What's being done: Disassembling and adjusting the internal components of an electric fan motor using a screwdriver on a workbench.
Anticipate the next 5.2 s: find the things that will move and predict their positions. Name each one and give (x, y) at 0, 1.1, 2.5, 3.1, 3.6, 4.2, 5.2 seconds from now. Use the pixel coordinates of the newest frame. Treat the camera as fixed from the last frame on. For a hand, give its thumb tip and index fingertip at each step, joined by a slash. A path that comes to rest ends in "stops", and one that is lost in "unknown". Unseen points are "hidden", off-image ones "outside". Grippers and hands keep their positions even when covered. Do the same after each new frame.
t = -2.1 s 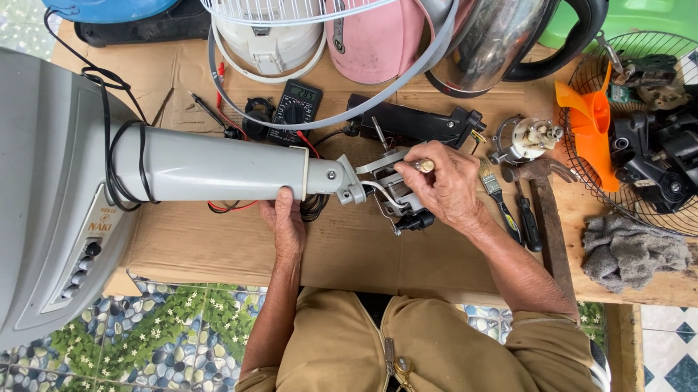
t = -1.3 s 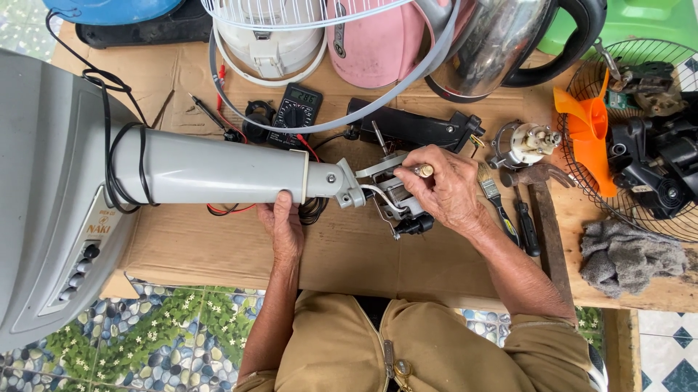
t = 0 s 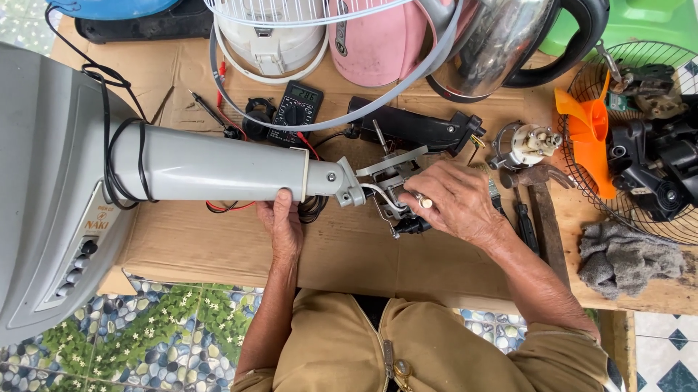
clear-handled tester screwdriver: (419, 199) (463, 162) (444, 164) (481, 158) (416, 168) (417, 165) (413, 175)
right hand: (404, 192)/(408, 186) (473, 151)/(473, 154) (460, 153)/(454, 155) (489, 148)/(485, 149) (409, 159)/(410, 161) (404, 159)/(407, 160) (400, 169)/(403, 170)

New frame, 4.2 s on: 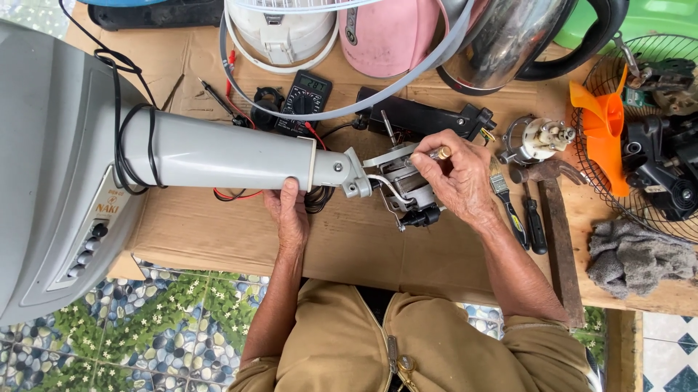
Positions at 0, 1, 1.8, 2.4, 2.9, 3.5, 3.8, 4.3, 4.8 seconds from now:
clear-handled tester screwdriver: (425, 158) (421, 167) (424, 165) (426, 161) (472, 158) (480, 156) (480, 155) (467, 157) (469, 152)
right hand: (413, 151)/(415, 152) (409, 161)/(411, 161) (409, 160)/(410, 163) (426, 156)/(426, 154) (471, 148)/(472, 147) (483, 147)/(482, 148) (484, 146)/(485, 147) (469, 149)/(468, 149) (486, 139)/(479, 144)

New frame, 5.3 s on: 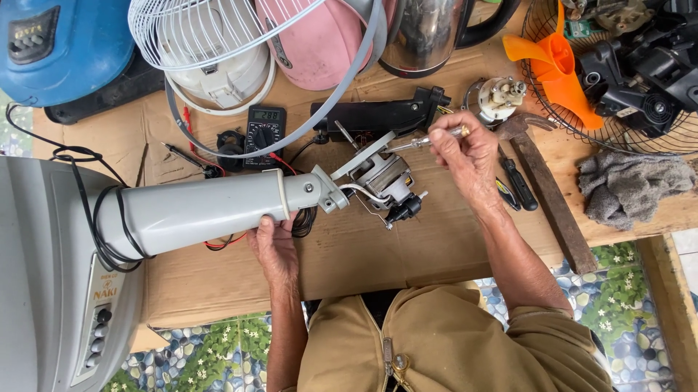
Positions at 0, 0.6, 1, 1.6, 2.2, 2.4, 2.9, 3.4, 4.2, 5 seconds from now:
clear-handled tester screwdriver: (425, 140) (421, 146) (413, 157) (392, 168) (393, 165) (396, 161) (370, 161) (419, 164) (443, 166) (449, 160)
left hand: (265, 218)/(256, 211) (266, 220)/(257, 212) (267, 220)/(257, 215) (271, 225)/(258, 217) (277, 235)/(255, 229) (284, 237)/(254, 233) (331, 218)/(297, 197) (337, 206)/(304, 180) (340, 208)/(304, 176) (332, 211)/(289, 175)
right hand: (433, 129)/(434, 128) (422, 135)/(423, 134) (405, 154)/(409, 147) (377, 167)/(380, 159) (377, 163)/(380, 156) (378, 161)/(382, 155) (358, 164)/(364, 162) (416, 165)/(420, 157) (454, 154)/(453, 155) (462, 149)/(463, 150)

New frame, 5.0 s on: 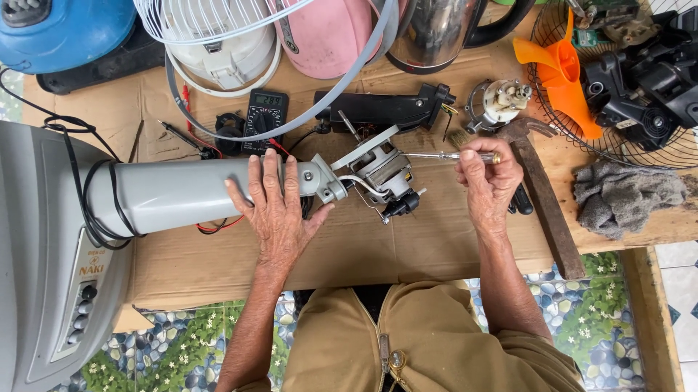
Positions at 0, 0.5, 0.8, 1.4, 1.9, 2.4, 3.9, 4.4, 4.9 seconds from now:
clear-handled tester screwdriver: (453, 156) (439, 175) (431, 177) (464, 166) (447, 179) (434, 179) (415, 174) (427, 202) (415, 217)
left hand: (332, 200)/(291, 159) (334, 200)/(297, 162) (325, 205)/(296, 161) (313, 208)/(282, 161) (258, 209)/(254, 152) (256, 202)/(254, 149) stops
right hand: (467, 146)/(468, 147) (439, 171)/(442, 170) (434, 172)/(437, 171) (484, 163)/(485, 162) (422, 188)/(432, 170) (411, 211)/(421, 158) (401, 181)/(409, 167) (412, 208)/(417, 196) (409, 227)/(407, 216)

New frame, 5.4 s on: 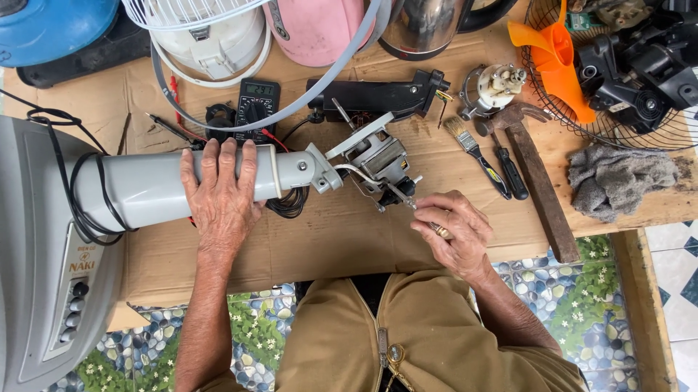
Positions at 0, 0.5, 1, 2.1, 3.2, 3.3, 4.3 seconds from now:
clear-handled tester screwdriver: (420, 212) (421, 208) (423, 209) (417, 201) (421, 201) (419, 200) (459, 138)
right hand: (412, 221)/(413, 211) (415, 216)/(416, 207) (420, 215)/(423, 207) (414, 203)/(418, 198) (414, 203)/(417, 195) (411, 201)/(414, 194) (438, 138)/(436, 129)

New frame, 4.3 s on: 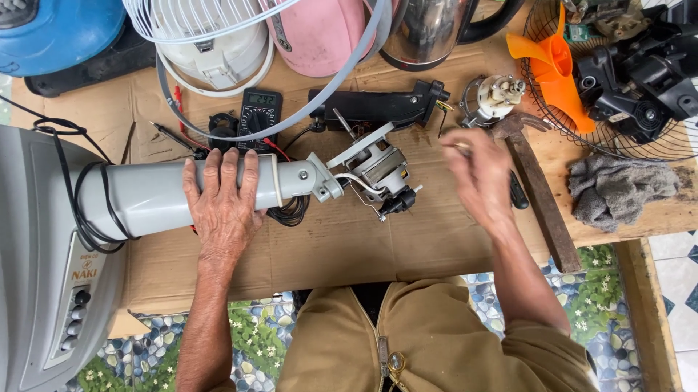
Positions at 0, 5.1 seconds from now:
grey electric fan with exposed motor: (140, 199) outside
left hand: (256, 199)/(251, 152) (86, 140)/(38, 71)

